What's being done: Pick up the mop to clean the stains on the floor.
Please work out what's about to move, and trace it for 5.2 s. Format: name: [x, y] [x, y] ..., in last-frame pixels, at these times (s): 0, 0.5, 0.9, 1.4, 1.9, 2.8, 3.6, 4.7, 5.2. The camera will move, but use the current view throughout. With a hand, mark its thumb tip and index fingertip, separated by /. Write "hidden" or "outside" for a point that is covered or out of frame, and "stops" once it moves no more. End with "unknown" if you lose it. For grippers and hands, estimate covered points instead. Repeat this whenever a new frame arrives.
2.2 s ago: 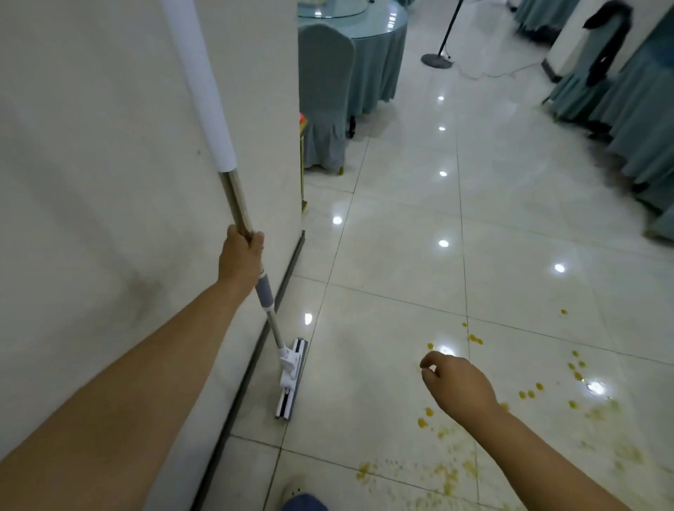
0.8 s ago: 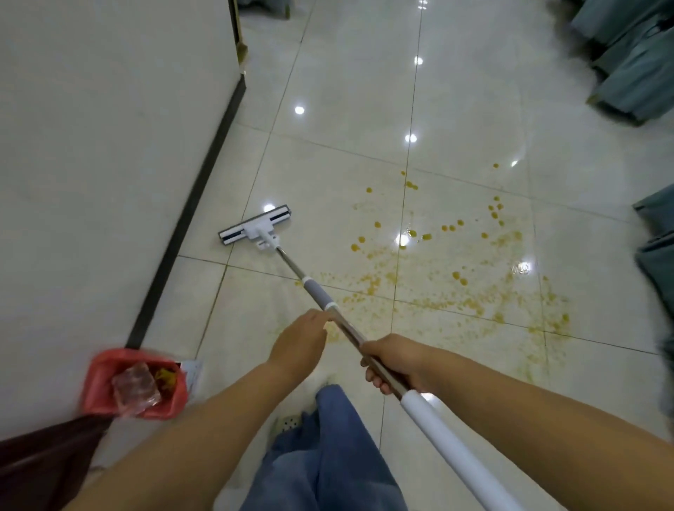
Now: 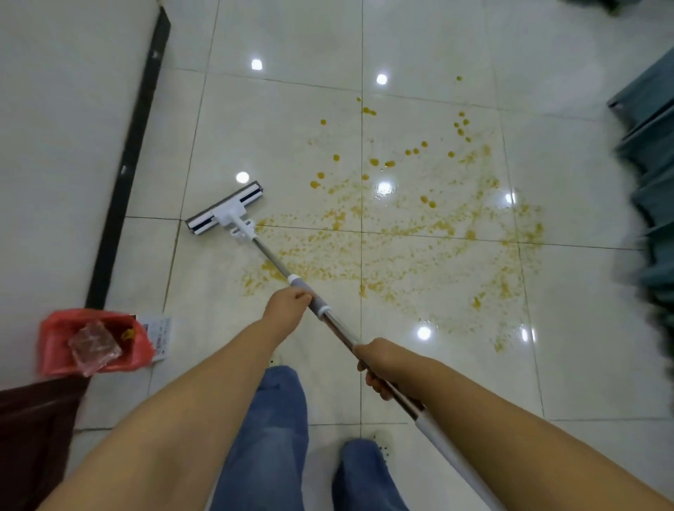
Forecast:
white and steel sponge mop: [322, 311] [525, 481] [460, 413] [279, 264] [410, 311] [542, 323] [440, 231] [623, 428] [494, 239]
left hand: [305, 296]/[311, 299] [481, 425]/[486, 431] [426, 374]/[435, 380] [262, 251]/[260, 258] [389, 302]/[379, 307] [513, 300]/[500, 306] [421, 213]/[418, 220] [581, 387]/[591, 397] [479, 220]/[474, 224]
right hand: [357, 351]/[359, 369] outside [519, 461]/[530, 474] [313, 283]/[323, 292] [463, 332]/[461, 334] [604, 352]/[613, 367] [472, 247]/[477, 262] outside [517, 263]/[521, 276]

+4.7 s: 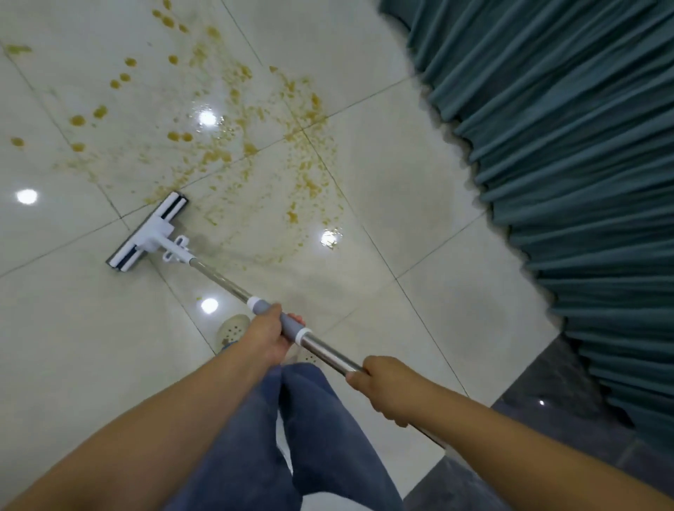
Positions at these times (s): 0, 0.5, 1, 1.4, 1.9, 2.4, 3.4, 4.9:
white and steel sponge mop: [301, 336] [95, 195] [257, 271] [452, 373] [445, 310] [317, 130] [581, 337] [513, 189]
left hand: [282, 303]/[287, 311] [88, 171]/[89, 179] [245, 248]/[242, 256] [427, 342]/[419, 347] [427, 284]/[416, 292] [303, 117]/[310, 123] [555, 314]/[534, 320] [496, 181]/[488, 185]
right hand: [347, 373]/[357, 388] [114, 221]/[124, 237] [291, 296]/[302, 309] [510, 414]/[534, 430] [496, 346]/[504, 361] [339, 153]/[346, 167] [639, 370]/[669, 382] [554, 205]/[550, 218]

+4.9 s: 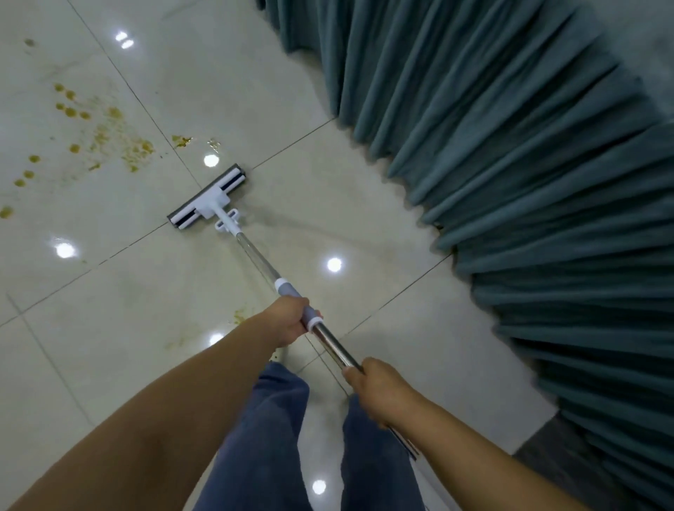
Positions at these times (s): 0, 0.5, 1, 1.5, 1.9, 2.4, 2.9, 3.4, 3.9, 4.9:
white and steel sponge mop: [315, 323] [519, 451] [381, 266] [249, 124] [309, 183] [531, 386] [567, 432] [544, 399] [522, 436] [528, 411]
left hand: [308, 304]/[308, 303] [496, 421]/[499, 422] [369, 250]/[369, 250] [243, 119]/[245, 122] [302, 171]/[303, 180] [511, 362]/[493, 360] [540, 400]/[513, 393] [521, 356]/[520, 363] [500, 386]/[501, 398] [501, 368]/[504, 380]
right hand: [344, 364]/[349, 380] outside [421, 300]/[427, 318] [267, 142]/[276, 158] [333, 205]/[344, 220] [605, 435]/[620, 458] [645, 507]/outside [664, 502]/[649, 476] outside [602, 474]/[618, 490]

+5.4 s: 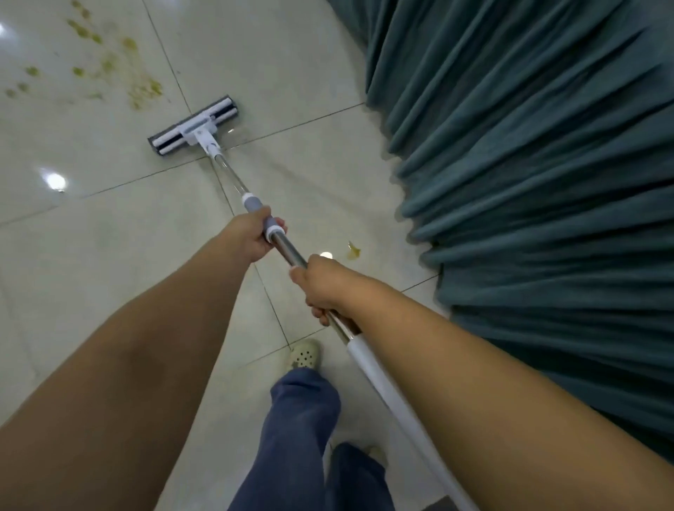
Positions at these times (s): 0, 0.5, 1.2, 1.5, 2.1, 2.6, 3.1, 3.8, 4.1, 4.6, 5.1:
white and steel sponge mop: [275, 234] [348, 337] outside outside [199, 445] [166, 472] outside outside outside outside outside
left hand: [272, 212]/[271, 219] [344, 306]/[340, 310] outside outside [198, 403]/[202, 406] [167, 434]/[177, 422] outside outside outside outside outside
right hand: [293, 268]/[298, 279] [379, 393]/[380, 402] outside outside outside/[254, 479] outside outside outside outside outside outside

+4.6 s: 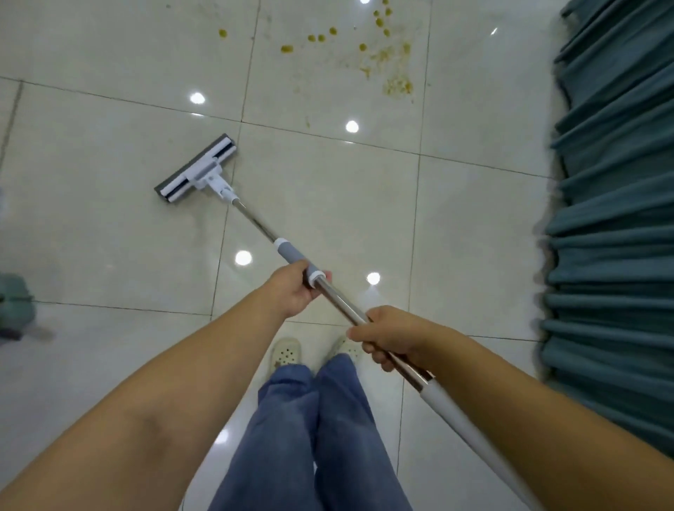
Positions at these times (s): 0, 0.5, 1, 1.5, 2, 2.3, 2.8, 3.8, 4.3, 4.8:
white and steel sponge mop: [317, 278] [414, 306] [266, 103] outside outside outside outside [212, 117] outside outside
left hand: [312, 267]/[313, 269] [405, 286]/[407, 291] [274, 119]/[275, 111] outside/[230, 16] outside outside outside [225, 113]/[226, 137] outside outside
right hand: [348, 332]/[356, 339] [456, 371]/[459, 374] [269, 133]/[280, 154] outside outside outside outside [205, 141]/[214, 147] outside outside

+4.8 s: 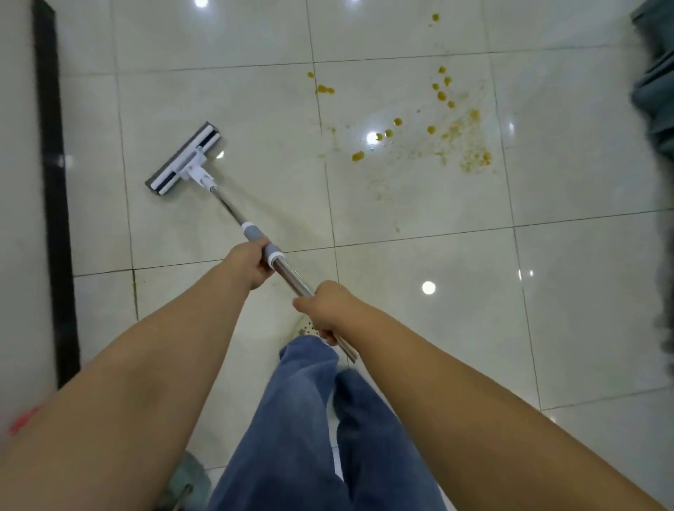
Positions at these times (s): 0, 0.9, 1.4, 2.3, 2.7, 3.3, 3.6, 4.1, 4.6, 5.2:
white and steel sponge mop: [276, 259] [547, 293] [433, 73] [612, 244] outside [635, 172] [582, 58] [668, 144] outside outside
left hand: [270, 240]/[272, 244] [527, 274]/[521, 274] [417, 64]/[424, 72] [589, 223]/[584, 238] outside [614, 155]/[594, 172] [549, 56]/[561, 60] [635, 133]/[613, 152] outside outside
right hand: [294, 301]/[307, 311] [607, 346]/[611, 358] [461, 88]/[458, 111] outside outside outside [623, 73]/[620, 87] outside outside outside

